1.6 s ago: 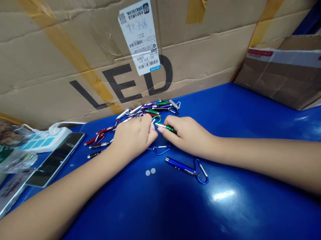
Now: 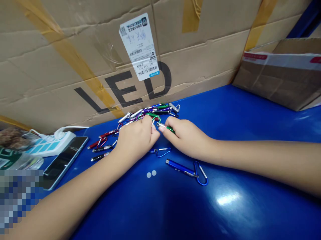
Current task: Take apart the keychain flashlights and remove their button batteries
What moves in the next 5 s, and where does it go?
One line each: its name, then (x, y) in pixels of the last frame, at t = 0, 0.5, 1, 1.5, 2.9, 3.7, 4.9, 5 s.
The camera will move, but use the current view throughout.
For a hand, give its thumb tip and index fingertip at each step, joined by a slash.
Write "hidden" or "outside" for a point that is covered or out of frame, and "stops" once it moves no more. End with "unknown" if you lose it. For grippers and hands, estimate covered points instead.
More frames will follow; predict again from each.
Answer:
green keychain flashlight: (167, 128) (169, 124) (168, 136) (163, 135) (158, 140) (159, 140) hidden hidden
left hand: (151, 126)/(147, 127) (150, 128)/(146, 129) (150, 140)/(143, 145) (141, 126)/(140, 130) (153, 131)/(148, 130) (143, 119)/(139, 113) (144, 116)/(148, 109) (150, 126)/(156, 116)
right hand: (160, 127)/(170, 133) (160, 126)/(168, 130) (164, 140)/(164, 137) (164, 132)/(164, 130) (165, 144)/(161, 140) (162, 143)/(159, 139) (148, 117)/(146, 115) (150, 112)/(147, 114)

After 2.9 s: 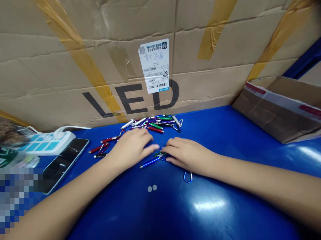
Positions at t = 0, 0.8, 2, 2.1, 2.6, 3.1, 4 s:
blue keychain flashlight: (150, 163) (151, 162) hidden hidden (147, 135) stops
left hand: (158, 146)/(152, 143) (147, 129)/(143, 121) (152, 132)/(156, 124) (157, 142)/(162, 133) (166, 165)/(171, 162) (168, 172)/(170, 155) (136, 176)/(136, 149)
right hand: (167, 159)/(163, 154) (165, 159)/(162, 153) (153, 129)/(150, 126) (156, 125)/(153, 126) (171, 173)/(160, 152) (169, 168)/(161, 149) (167, 181)/(154, 172)

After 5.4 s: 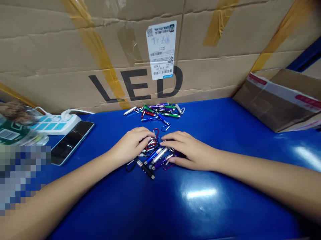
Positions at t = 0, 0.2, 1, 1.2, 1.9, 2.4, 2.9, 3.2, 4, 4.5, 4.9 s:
silver keychain flashlight: hidden (169, 146) (174, 144) (170, 151) (171, 156) (170, 155) (175, 153) (175, 152) (177, 154) (176, 154) (175, 156)
silver end cap with carabiner: hidden hidden (164, 143) (164, 146) (165, 160) (166, 160) (162, 157) (163, 157) (166, 160) stops
left hand: (151, 137)/(156, 137) (153, 142)/(157, 140) (161, 152)/(163, 138) (164, 155)/(167, 149) (161, 156)/(155, 158) (161, 152)/(156, 165) (158, 149)/(154, 153) (158, 151)/(154, 154) (160, 155)/(155, 156) stops
right hand: (169, 161)/(160, 146) (175, 144)/(166, 139) (172, 145)/(170, 146) (170, 152)/(167, 153) (169, 161)/(164, 163) (168, 158)/(170, 158) (175, 142)/(166, 155) (173, 145)/(168, 156) (171, 158)/(167, 160) (172, 159)/(169, 160) (171, 159)/(164, 160)

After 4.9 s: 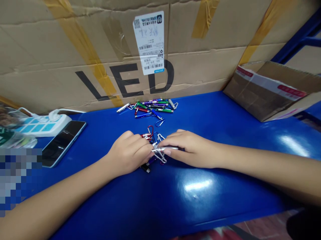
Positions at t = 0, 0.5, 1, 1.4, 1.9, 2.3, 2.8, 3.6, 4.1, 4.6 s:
silver keychain flashlight: (168, 149) (164, 149) (166, 147) (160, 150) (165, 154) (166, 157) (162, 157) (164, 150) (166, 150) (175, 150)
silver end cap with carabiner: (159, 155) (161, 156) (159, 142) (157, 153) (158, 164) (153, 161) (148, 175) (152, 152) (149, 152) (149, 152)
left hand: (153, 151)/(150, 150) (154, 149)/(150, 160) (161, 158)/(157, 148) (157, 144)/(148, 165) (158, 152)/(150, 166) (164, 172)/(156, 156) (157, 149)/(152, 173) (155, 155)/(153, 150) (152, 154)/(152, 150) (151, 155)/(151, 151)
right hand: (164, 151)/(157, 153) (162, 153)/(167, 157) (163, 153)/(164, 156) (161, 154)/(166, 149) (161, 162)/(164, 161) (165, 163)/(167, 169) (163, 161)/(168, 156) (166, 151)/(163, 150) (169, 150)/(166, 149) (177, 152)/(175, 151)

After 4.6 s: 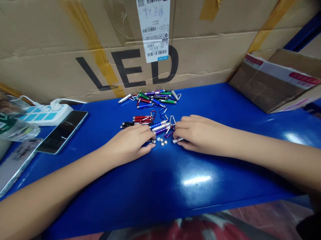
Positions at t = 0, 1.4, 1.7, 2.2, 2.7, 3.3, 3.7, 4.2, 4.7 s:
purple keychain flashlight: hidden hidden hidden (171, 127) (176, 126) (178, 116) (181, 120) (168, 130) (166, 138)
left hand: (154, 143)/(153, 141) (159, 142)/(163, 140) (161, 141)/(160, 141) (162, 141)/(160, 140) (165, 142)/(163, 142) (168, 145)/(163, 143) (166, 145)/(164, 143) (165, 136)/(164, 126) (158, 139)/(158, 139)
right hand: (179, 141)/(178, 140) (168, 140)/(171, 140) (168, 140)/(173, 141) (173, 127)/(173, 129) (179, 129)/(175, 125) (181, 117)/(179, 117) (180, 119)/(179, 121) (174, 131)/(173, 132) (165, 137)/(164, 137)

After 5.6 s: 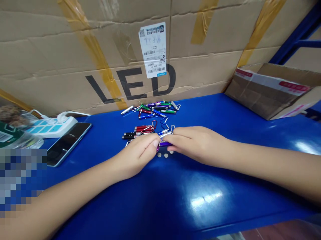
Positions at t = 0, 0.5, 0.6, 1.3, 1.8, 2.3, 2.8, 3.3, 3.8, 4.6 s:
purple keychain flashlight: (165, 144) (168, 139) (166, 140) (171, 142) (171, 143) (175, 135) (178, 128) (177, 139) (185, 124) (187, 114)
left hand: (159, 140)/(155, 152) (157, 139)/(153, 148) (158, 138)/(153, 149) (158, 144)/(151, 152) (151, 144)/(144, 147) (146, 146)/(138, 146) (162, 148)/(166, 145) (163, 145)/(162, 146) (163, 145)/(163, 146) (161, 143)/(164, 135)
right hand: (168, 149)/(166, 144) (166, 145)/(165, 143) (166, 144)/(167, 141) (168, 146)/(168, 144) (174, 142)/(172, 146) (181, 139)/(174, 143) (182, 126)/(173, 126) (183, 135)/(176, 138) (183, 120)/(180, 118) (187, 109)/(186, 108)

